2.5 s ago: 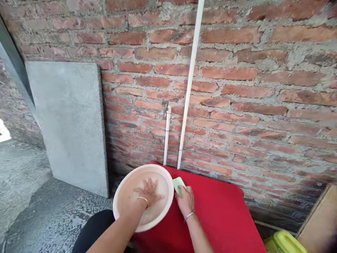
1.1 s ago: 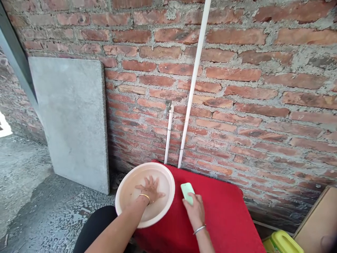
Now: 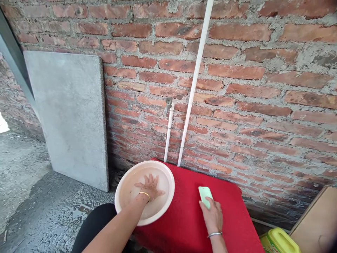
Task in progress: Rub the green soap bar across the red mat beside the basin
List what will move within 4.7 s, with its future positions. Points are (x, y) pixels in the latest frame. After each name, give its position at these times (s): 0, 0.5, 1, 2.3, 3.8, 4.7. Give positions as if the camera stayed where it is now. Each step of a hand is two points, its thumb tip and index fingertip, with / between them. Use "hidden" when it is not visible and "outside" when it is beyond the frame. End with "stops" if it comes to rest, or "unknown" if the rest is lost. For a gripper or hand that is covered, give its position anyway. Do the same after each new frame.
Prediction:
light green soap bar: (206, 197) (182, 198) (202, 200) (199, 202) (196, 203) (202, 203)
right hand: (202, 201)/(205, 198) (180, 207)/(180, 201) (198, 205)/(200, 202) (195, 208)/(196, 205) (192, 209)/(194, 206) (198, 207)/(200, 205)

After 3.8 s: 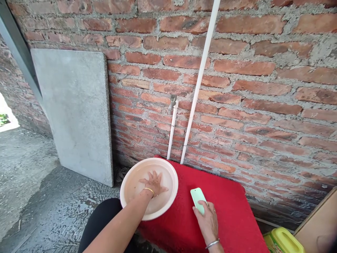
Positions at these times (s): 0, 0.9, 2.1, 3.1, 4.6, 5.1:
light green soap bar: (199, 200) (204, 200) (221, 201) (223, 200) (196, 190) (203, 195)
right hand: (195, 206)/(197, 203) (201, 205)/(202, 203) (215, 203)/(218, 202) (216, 201)/(220, 201) (194, 195)/(195, 193) (199, 200)/(201, 198)

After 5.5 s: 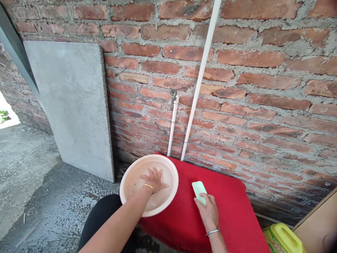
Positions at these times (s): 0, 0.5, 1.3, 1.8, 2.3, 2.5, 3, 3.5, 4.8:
light green soap bar: (200, 193) (192, 198) (200, 199) (202, 199) (203, 199) (195, 200) (193, 200) (193, 200) (191, 191)
right hand: (197, 198)/(199, 196) (190, 204)/(191, 202) (196, 205)/(197, 203) (199, 204)/(201, 203) (199, 204)/(201, 203) (192, 207)/(193, 204) (190, 208)/(191, 205) (190, 207)/(191, 204) (190, 197)/(190, 193)

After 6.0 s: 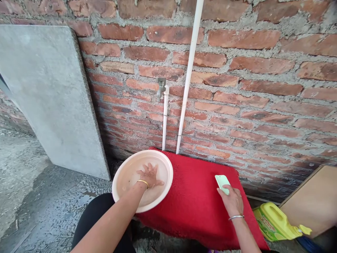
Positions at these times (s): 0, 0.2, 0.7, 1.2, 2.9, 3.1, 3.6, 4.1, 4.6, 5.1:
light green soap bar: (223, 185) (216, 186) (225, 188) (192, 189) (194, 194) (216, 195) (197, 201) (230, 202) (226, 202) (195, 206)
right hand: (219, 188)/(221, 186) (211, 190)/(213, 188) (222, 193)/(224, 191) (191, 198)/(191, 194) (195, 201)/(195, 197) (213, 203)/(215, 199) (196, 208)/(196, 204) (225, 207)/(226, 205) (222, 208)/(223, 205) (197, 217)/(196, 210)

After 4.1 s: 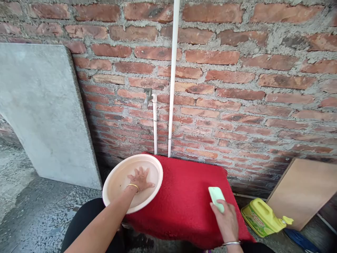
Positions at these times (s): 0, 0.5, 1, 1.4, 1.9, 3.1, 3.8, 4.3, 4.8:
light green soap bar: (217, 199) (214, 199) (185, 205) (217, 204) (222, 204) (182, 199) (170, 198) (169, 197) (171, 193)
right hand: (212, 203)/(214, 203) (210, 205)/(212, 203) (187, 216)/(186, 209) (212, 208)/(214, 206) (218, 208)/(220, 207) (181, 209)/(182, 205) (172, 208)/(171, 203) (168, 205)/(168, 202) (170, 202)/(170, 199)

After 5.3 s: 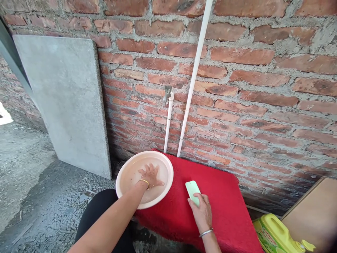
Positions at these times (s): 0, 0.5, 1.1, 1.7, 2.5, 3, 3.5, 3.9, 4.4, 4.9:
light green soap bar: (193, 193) (206, 196) (223, 200) (206, 196) (192, 195) stops
right hand: (191, 199)/(192, 196) (202, 200)/(204, 199) (217, 200)/(219, 202) (202, 201)/(204, 199) (189, 202)/(190, 201) stops

